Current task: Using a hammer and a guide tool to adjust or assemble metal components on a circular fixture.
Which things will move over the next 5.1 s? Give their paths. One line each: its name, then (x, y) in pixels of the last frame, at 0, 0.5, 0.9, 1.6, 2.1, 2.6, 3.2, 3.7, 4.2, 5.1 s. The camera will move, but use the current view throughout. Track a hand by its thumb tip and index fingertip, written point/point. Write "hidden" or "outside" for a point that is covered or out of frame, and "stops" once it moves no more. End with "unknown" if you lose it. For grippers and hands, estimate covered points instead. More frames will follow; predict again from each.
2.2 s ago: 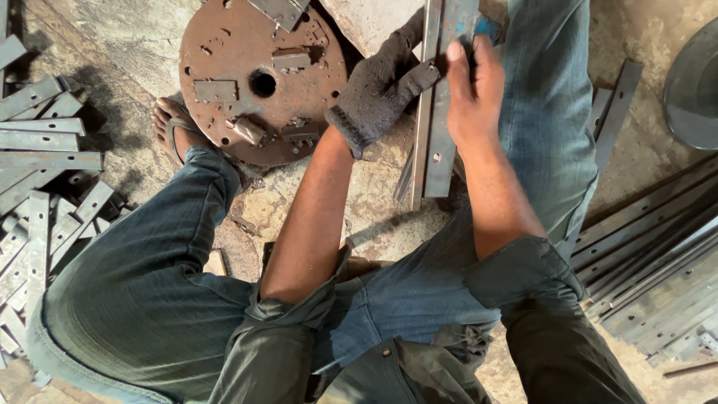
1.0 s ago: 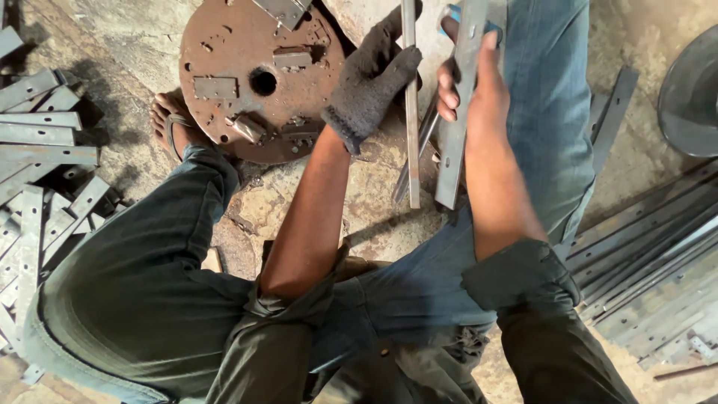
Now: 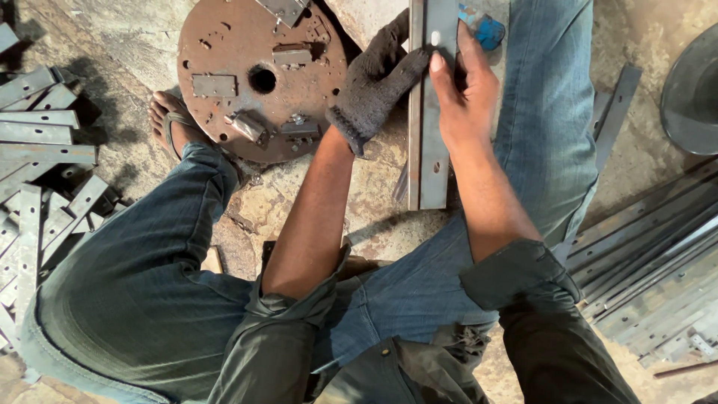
flat steel strip with slotted holes: (434, 90) (436, 90) (435, 89) (438, 89) (436, 89) (425, 85) (400, 59) (325, 82) (300, 91) (301, 102)
narrow steel guide bar: (415, 88) (418, 92) (419, 93) (422, 98) (419, 95) (388, 76) (378, 57) stops
hammer with blue-painted head: (487, 34) (487, 34) (487, 34) (487, 34) (487, 34) (487, 34) (487, 34) (487, 34) (467, 64) (339, 100)
left hand: (423, 62)/(413, 13) (425, 69)/(413, 20) (426, 71)/(414, 20) (427, 77)/(417, 28) (426, 71)/(418, 23) (393, 80)/(378, 48) (358, 46)/(345, 25) (309, 135)/(305, 135) (303, 147)/(303, 155) (310, 155)/(312, 159)
right hand: (434, 59)/(457, 21) (443, 56)/(462, 17) (442, 58)/(464, 21) (445, 58)/(465, 22) (442, 56)/(463, 21) (431, 62)/(442, 33) (405, 68)/(409, 37) (349, 76)/(357, 58) (453, 78)/(475, 72) (336, 121)/(358, 124)

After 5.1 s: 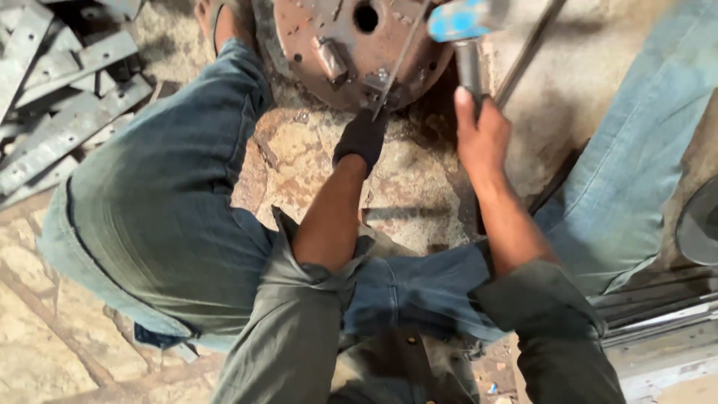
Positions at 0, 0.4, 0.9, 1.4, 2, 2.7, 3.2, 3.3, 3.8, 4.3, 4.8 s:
flat steel strip with slotted holes: (406, 45) (402, 54) (403, 67) (404, 69) (403, 62) (409, 45) (405, 54) (406, 56) (412, 53) (418, 26) (413, 33)
hammer with blue-painted head: (469, 73) (460, 68) (455, 77) (450, 90) (447, 97) (511, 66) (523, 52) (522, 59) (524, 66) (513, 73) (526, 69)
left hand: (386, 107)/(379, 110) (381, 123)/(368, 132) (377, 135)/(365, 145) (378, 139)/(368, 149) (392, 112)/(384, 119) (399, 82)/(387, 98) (383, 120)/(373, 133) (383, 120)/(372, 133) (386, 123)/(375, 135) (406, 83)/(401, 74) (407, 86)/(389, 87)
right hand: (456, 93)/(466, 106) (448, 85)/(464, 100) (454, 92)/(462, 108) (445, 110)/(466, 123) (440, 108)/(460, 118) (481, 83)/(486, 83) (489, 68)/(481, 93) (504, 64)/(500, 68) (502, 75)/(497, 84) (484, 84)/(492, 87) (505, 83)/(501, 106)

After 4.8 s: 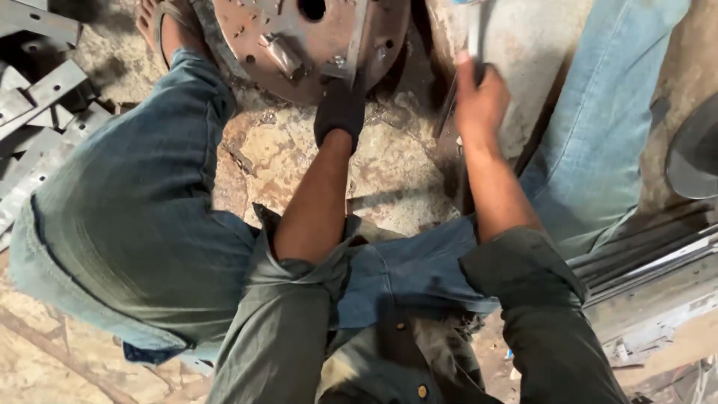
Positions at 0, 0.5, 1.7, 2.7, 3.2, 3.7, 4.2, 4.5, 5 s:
flat steel strip with slotted holes: (361, 22) (385, 6) (481, 18) (456, 27) (442, 49) (448, 30) outside outside (472, 13)
hammer with blue-painted head: (475, 39) (533, 63) (532, 79) (539, 57) (491, 54) (511, 50) (533, 59) (530, 55) (572, 31)
left hand: (364, 75)/(349, 80) (393, 83)/(369, 85) (488, 32)/(482, 42) (423, 97)/(421, 110) (410, 131)/(412, 148) (418, 102)/(420, 119) outside/(551, 20) outside/(530, 27) (429, 98)/(412, 109)
right hand: (456, 56)/(459, 81) (512, 83)/(535, 85) (471, 79)/(474, 82) (521, 78)/(502, 96) (478, 69)/(467, 94) (501, 59)/(483, 86) (521, 63)/(500, 80) (512, 64)/(497, 74) (536, 54)/(521, 67)

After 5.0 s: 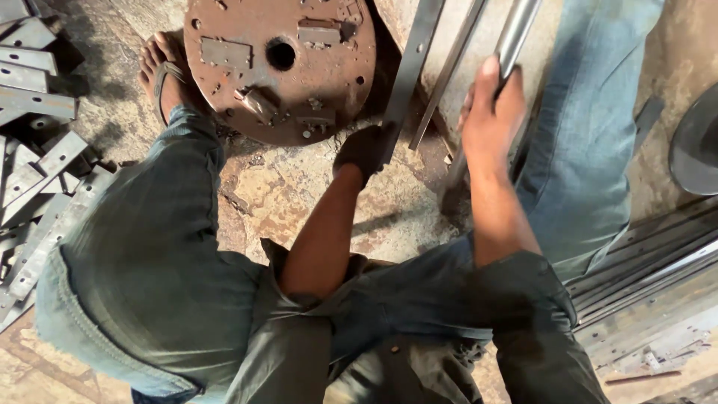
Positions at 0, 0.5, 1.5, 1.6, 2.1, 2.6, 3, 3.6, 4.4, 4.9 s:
flat steel strip with slotted holes: (423, 36) (418, 70) (460, 12) (458, 11) (425, 28) (418, 54) (417, 69) (425, 29) (446, 10) (410, 78)
hammer with blue-painted head: (512, 43) (466, 33) (494, 69) (495, 68) (492, 63) (449, 67) (461, 58) (492, 65) (499, 63) (436, 84)
left hand: (397, 121)/(385, 132) (387, 163)/(384, 182) (447, 16)/(473, 50) (443, 16)/(469, 50) (401, 100)/(403, 108) (397, 133)/(395, 148) (393, 181)/(386, 195) (394, 127)/(405, 128) (420, 78)/(410, 87) (386, 136)/(391, 137)
right hand: (481, 70)/(472, 83) (449, 52)/(453, 72) (481, 72)/(464, 97) (482, 73)/(465, 97) (472, 84)/(464, 108) (431, 90)/(438, 103) (444, 78)/(442, 101) (478, 73)/(468, 98) (486, 73)/(472, 98) (429, 98)/(433, 119)

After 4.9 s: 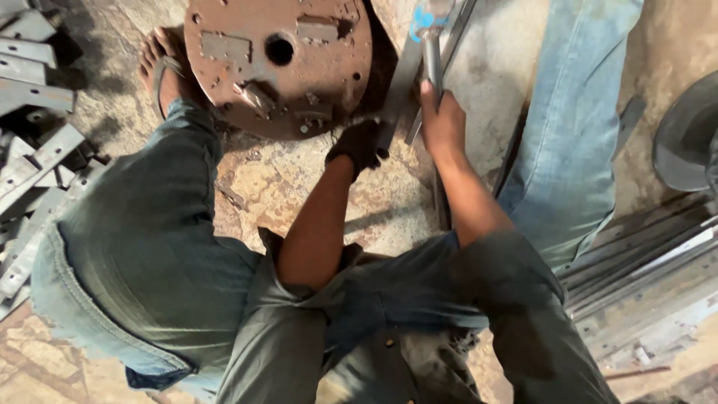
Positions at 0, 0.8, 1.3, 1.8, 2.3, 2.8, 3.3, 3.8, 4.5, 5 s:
flat steel strip with slotted holes: (407, 65) (412, 73) outside outside (425, 0) (410, 42) (411, 63) (415, 48) outside (437, 12)
hammer with blue-painted head: (433, 70) (451, 60) (520, 75) (521, 64) (528, 50) (448, 50) (450, 47) (469, 46) (507, 65) (543, 81)
left hand: (382, 123)/(387, 125) (380, 168)/(380, 174) (420, 54)/(426, 74) outside/(464, 36) (405, 77)/(400, 84) (401, 91)/(399, 93) (392, 145)/(392, 156) (383, 130)/(389, 137) (460, 14)/(485, 40) (403, 92)/(404, 107)
right hand: (426, 84)/(429, 106) (443, 55)/(446, 77) (485, 69)/(475, 94) (476, 60)/(462, 91) (465, 74)/(452, 85) (417, 82)/(422, 99) (433, 64)/(435, 81) (448, 50)/(445, 76) (474, 62)/(465, 84) (478, 72)/(466, 96)

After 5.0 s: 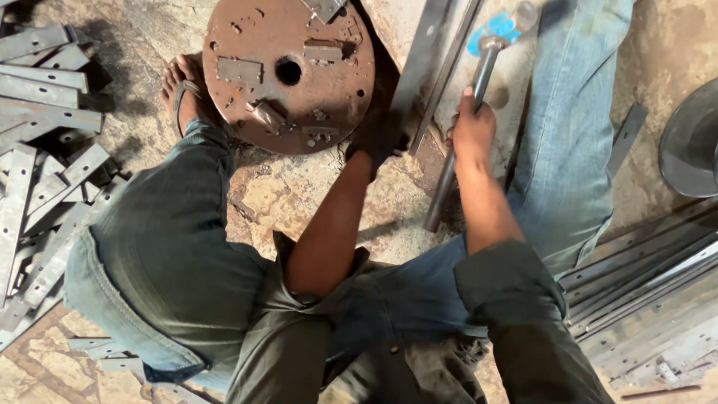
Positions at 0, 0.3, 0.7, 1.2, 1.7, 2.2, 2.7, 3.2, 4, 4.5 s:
flat steel strip with slotted holes: (427, 39) (412, 82) (405, 98) (419, 35) (450, 70) (507, 89) (479, 79) (483, 71) (478, 70) (476, 65)
narrow steel guide bar: (450, 65) (450, 65) (450, 65) (450, 65) (450, 65) (542, 53) (578, 65) (552, 57) (584, 53) (579, 58)
hammer with blue-painted head: (481, 81) (482, 31) (429, 65) (502, 88) (584, 78) stops
left hand: (401, 112)/(404, 126) (394, 179)/(393, 190) (388, 191)/(387, 201) (411, 102)/(412, 115) (450, 160)/(431, 178) (454, 123)/(435, 115) (462, 113)/(465, 98) (462, 102)/(463, 87) (471, 106)/(458, 87) (469, 113)/(462, 82)
right hand: (469, 89)/(460, 112) (474, 62)/(470, 70) (427, 77)/(432, 81) (478, 101)/(492, 108) (446, 80)/(444, 81) (505, 96)/(506, 97) (480, 78)/(488, 67) (479, 75)/(490, 58) (481, 61)/(495, 42) (474, 63)/(482, 41)

